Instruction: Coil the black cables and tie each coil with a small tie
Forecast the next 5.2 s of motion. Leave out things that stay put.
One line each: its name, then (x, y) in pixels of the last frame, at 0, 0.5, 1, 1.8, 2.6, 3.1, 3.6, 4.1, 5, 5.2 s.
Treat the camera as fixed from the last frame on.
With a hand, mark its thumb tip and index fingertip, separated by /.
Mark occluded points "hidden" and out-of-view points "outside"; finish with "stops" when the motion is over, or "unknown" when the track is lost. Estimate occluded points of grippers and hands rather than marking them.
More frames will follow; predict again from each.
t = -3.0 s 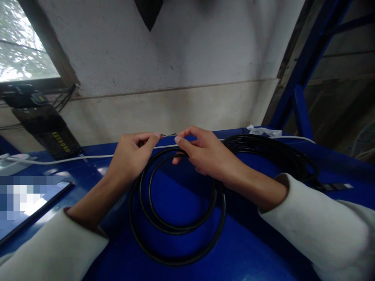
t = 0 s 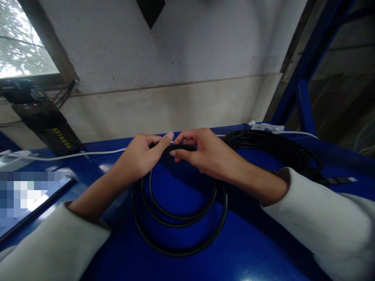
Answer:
black twist tie: (173, 144) hidden hidden hidden hidden hidden (173, 156) (172, 154) (169, 149) (171, 149)
right hand: (174, 153)/(171, 154) (176, 152)/(174, 156) (179, 151)/(177, 152) (181, 153)/(176, 151) (181, 158)/(171, 158) (180, 161)/(173, 165) (179, 159)/(179, 162) (178, 157)/(177, 159) (176, 156)/(173, 159) (175, 155)/(174, 155)

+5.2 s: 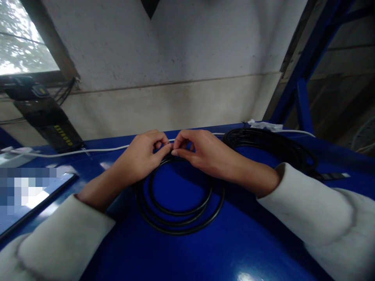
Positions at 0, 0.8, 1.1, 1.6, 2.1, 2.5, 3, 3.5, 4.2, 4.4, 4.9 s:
black twist tie: (172, 146) (171, 150) (173, 152) (174, 151) (175, 153) (174, 152) (174, 150) (174, 147) (173, 146) stops
left hand: (171, 148)/(168, 152) (171, 152)/(171, 153) (177, 159)/(171, 154) (177, 158)/(172, 154) (177, 157)/(174, 156) (176, 156)/(173, 157) (176, 154)/(170, 156) (176, 151)/(171, 153) (175, 149)/(170, 153) stops

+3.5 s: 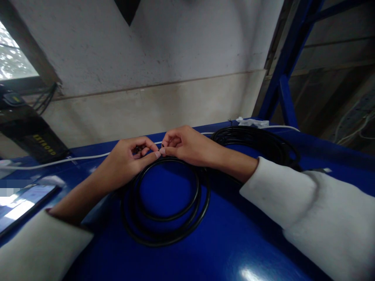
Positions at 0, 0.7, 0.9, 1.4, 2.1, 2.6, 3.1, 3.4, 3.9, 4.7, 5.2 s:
left hand: (162, 155)/(158, 156) (161, 153)/(157, 156) (162, 152)/(159, 156) (162, 151)/(158, 153) (162, 149)/(161, 152) (155, 144)/(159, 147) (161, 144)/(159, 151) (164, 152)/(161, 155) (161, 149)/(158, 154) (162, 150)/(158, 155) (161, 145)/(160, 154)
right hand: (163, 151)/(163, 153) (161, 153)/(160, 153) (159, 153)/(161, 153) (157, 153)/(159, 154) (158, 158)/(157, 158) (160, 158)/(157, 157) (159, 157)/(159, 157) (159, 153)/(160, 154) (160, 154)/(159, 152) (157, 155)/(159, 155) (158, 158)/(160, 156)

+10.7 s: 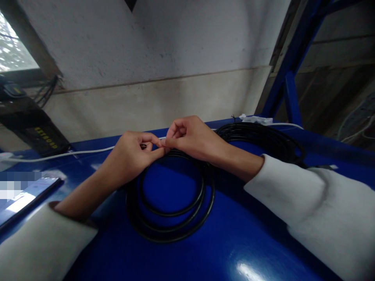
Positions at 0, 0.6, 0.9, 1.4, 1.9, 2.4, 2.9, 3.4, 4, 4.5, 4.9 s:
small black cable coil: (171, 196) (170, 193) (169, 192) (169, 192) (170, 192) (168, 188) stops
black twist tie: (144, 146) (145, 147) (145, 148) (145, 149) (144, 150) (143, 151) (141, 150) (151, 132) (153, 135) (160, 133) (160, 132)
left hand: (168, 150)/(161, 154) (167, 151)/(162, 156) (167, 152)/(163, 155) (165, 154)/(161, 159) (165, 154)/(161, 158) (164, 157)/(159, 155) (161, 155)/(157, 156) (154, 135)/(160, 136) (157, 141)/(163, 136) (160, 135)/(164, 134) (157, 133)/(160, 133)
right hand: (162, 144)/(167, 145) (161, 143)/(163, 149) (162, 147)/(163, 153) (168, 152)/(162, 159) (170, 160)/(164, 161) (171, 154)/(171, 158) (167, 153)/(165, 149) (150, 134)/(160, 138) (149, 142)/(162, 142) (158, 137)/(163, 136) (157, 137)/(162, 136)

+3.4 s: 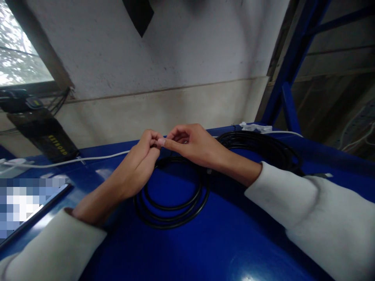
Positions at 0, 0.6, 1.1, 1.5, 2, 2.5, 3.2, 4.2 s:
black twist tie: (156, 141) (158, 144) (164, 142) (165, 141) (161, 139) (161, 140) (176, 149) (172, 174)
left hand: (159, 144)/(164, 145) (162, 150)/(167, 145) (165, 145)/(169, 143) (163, 142)/(165, 142) (165, 141)/(159, 135) (163, 142)/(157, 134) (174, 189)/(174, 176) (182, 215)/(176, 213)
right hand: (156, 144)/(164, 147) (155, 151)/(166, 150) (162, 146)/(167, 145) (162, 146)/(167, 145) (160, 151)/(164, 147) (158, 152)/(163, 149) (173, 157)/(179, 150) (171, 187)/(169, 170)

